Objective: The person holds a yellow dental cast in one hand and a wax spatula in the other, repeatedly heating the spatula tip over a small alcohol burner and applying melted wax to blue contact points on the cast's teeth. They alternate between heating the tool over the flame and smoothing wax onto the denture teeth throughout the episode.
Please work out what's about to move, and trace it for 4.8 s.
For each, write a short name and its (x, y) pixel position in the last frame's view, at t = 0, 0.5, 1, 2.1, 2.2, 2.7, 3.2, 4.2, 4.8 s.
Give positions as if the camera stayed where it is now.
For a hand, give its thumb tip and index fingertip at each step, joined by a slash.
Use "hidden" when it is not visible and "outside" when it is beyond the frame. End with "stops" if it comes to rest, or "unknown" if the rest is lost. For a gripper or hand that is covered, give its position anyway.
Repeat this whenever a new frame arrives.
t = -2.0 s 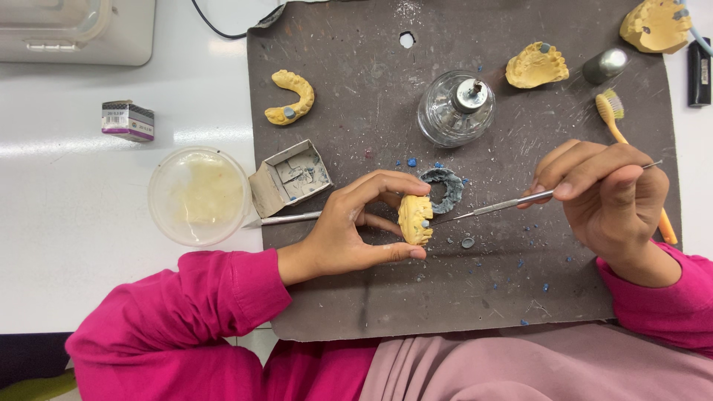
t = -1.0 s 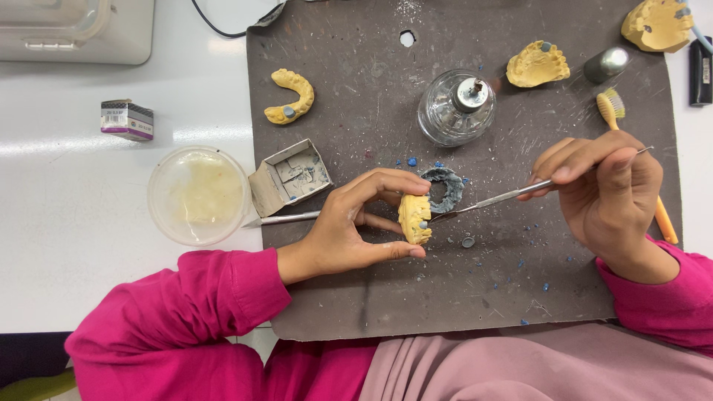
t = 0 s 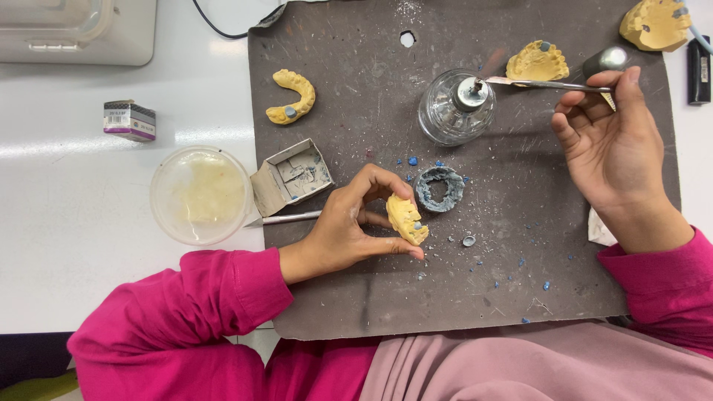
metal wax spatula: (566, 86) (560, 87) (559, 87) (534, 125) (534, 125) (533, 128) (571, 87) (538, 184) (535, 194)
left hand: (416, 252)/(404, 195) (414, 240)/(396, 195) (413, 241)/(397, 196) (410, 244)/(400, 203) (410, 243)/(399, 204) (413, 242)/(394, 207) (407, 243)/(397, 207) (414, 233)/(398, 202) (413, 233)/(398, 201)
right hand: (639, 80)/(601, 101) (634, 80)/(595, 100) (633, 81)/(594, 101) (583, 87)/(552, 118) (581, 87)/(550, 117) (574, 88)/(546, 116) (656, 83)/(609, 108) (628, 170)/(568, 179) (616, 193)/(560, 188)

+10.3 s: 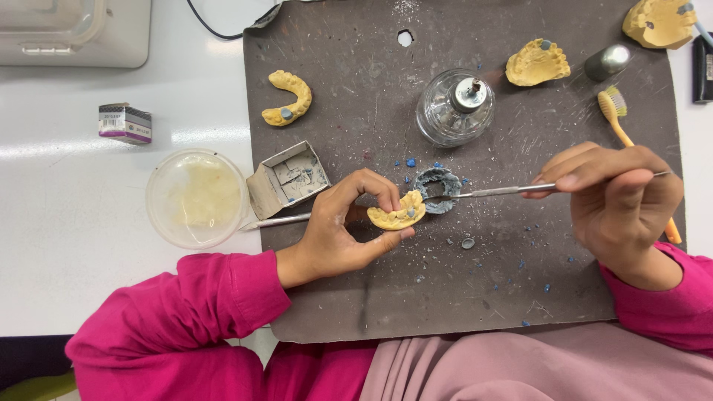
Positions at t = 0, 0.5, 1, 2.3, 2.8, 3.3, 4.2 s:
yellow dental cast: (399, 216) (398, 219) (410, 224) (412, 226) (412, 226) (412, 223) (415, 219)
metal wax spatula: (544, 187) (581, 89) (574, 84) (530, 128) (536, 128) (562, 121) (537, 192)
left hand: (407, 232)/(388, 205) (407, 236)/(388, 206) (412, 244)/(396, 212) (415, 247)/(397, 216) (414, 246)/(397, 215) stops
right hand: (639, 180)/(578, 182) (678, 99)/(628, 114) (663, 91)/(616, 109) (576, 90)/(543, 116) (611, 84)/(573, 120) (658, 98)/(608, 130) (624, 176)/(564, 186)

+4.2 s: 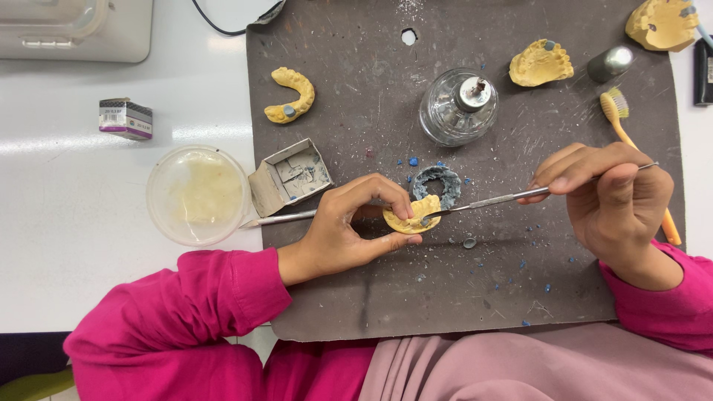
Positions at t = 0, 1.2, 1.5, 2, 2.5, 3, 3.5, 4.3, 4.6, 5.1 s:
yellow dental cast: (416, 218) (416, 218) (415, 217) (415, 219) (415, 220) (414, 220) (414, 220) (411, 222) (413, 226) (423, 268)
metal wax spatula: (538, 193) (540, 197) (540, 197) (540, 197) (538, 198) (539, 198) (541, 195) (584, 130) (586, 102) (584, 98)
left hand: (415, 240)/(404, 214) (412, 239)/(403, 216) (411, 238)/(401, 217) (413, 240)/(402, 217) (414, 242)/(401, 216) (413, 240)/(402, 215) (414, 241)/(401, 215) (414, 244)/(399, 213) (410, 249)/(397, 215) (411, 291)/(403, 252)
right hand: (625, 177)/(565, 187) (629, 184)/(563, 195) (632, 183)/(565, 196) (629, 186)/(563, 196) (627, 187)/(561, 196) (625, 186)/(561, 197) (631, 184)/(564, 194) (683, 119)/(625, 152) (681, 97)/(629, 123) (673, 89)/(623, 116)

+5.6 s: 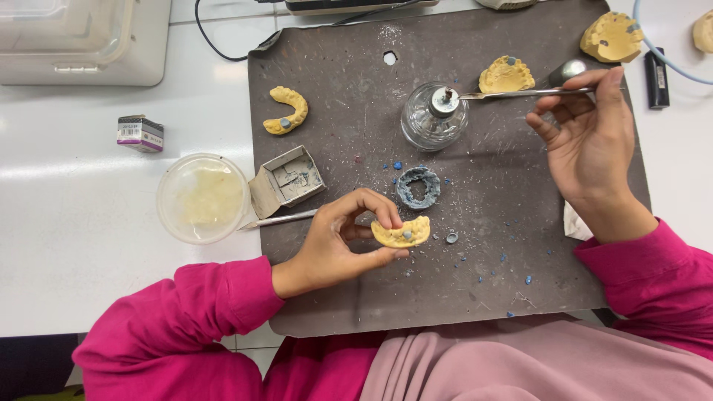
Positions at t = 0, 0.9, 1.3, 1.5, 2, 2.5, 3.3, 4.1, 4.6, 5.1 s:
yellow dental cast: (402, 234) (399, 226) (404, 241) (402, 245) (393, 233) (392, 230) (394, 234) (385, 246) (392, 234) (404, 240)
metal wax spatula: (538, 92) (525, 98) (523, 99) (526, 102) (527, 100) (528, 102) (530, 103) (528, 102) (521, 127) (502, 141)
left hand: (400, 254)/(389, 227) (398, 243)/(383, 220) (407, 257)/(386, 232) (405, 262)/(383, 235) (399, 246)/(383, 224) (404, 246)/(378, 221) (393, 248)/(380, 232) (398, 259)/(420, 228) (384, 259)/(421, 206) (407, 271)/(427, 212)
right hand: (621, 81)/(576, 104) (579, 81)/(554, 91) (574, 88)/(542, 93) (575, 87)/(547, 97) (570, 90)/(544, 97) (570, 90)/(545, 101) (574, 89)/(550, 109) (560, 96)/(541, 105) (531, 121)/(522, 121) (508, 135)/(521, 124)

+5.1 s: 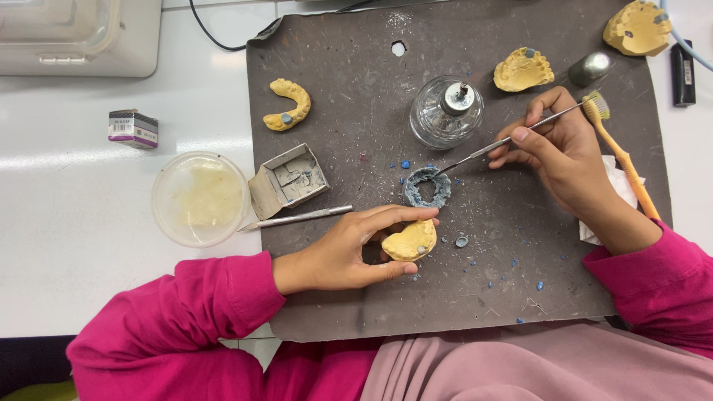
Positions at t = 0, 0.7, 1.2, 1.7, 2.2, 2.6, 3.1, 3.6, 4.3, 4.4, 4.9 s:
yellow dental cast: (410, 241) (411, 239) (411, 236) (411, 224) (416, 222) (420, 233) (420, 236) stops
metal wax spatula: (514, 137) (516, 133) (543, 107) (550, 95) (536, 167) (521, 232) (536, 250) (540, 262) (542, 270) stops
left hand: (413, 273)/(434, 212) (411, 274)/(431, 210) (406, 271)/(428, 207) (400, 254)/(422, 192) (409, 256)/(418, 193) (412, 267)/(423, 203) stops
right hand: (520, 130)/(534, 119) (518, 126)/(527, 118) (566, 100)/(573, 108) (575, 95)/(575, 108) (537, 170)/(535, 165) (498, 233)/(514, 220) (502, 247)/(519, 235) (501, 252)/(517, 252) (503, 259)/(519, 262) stops

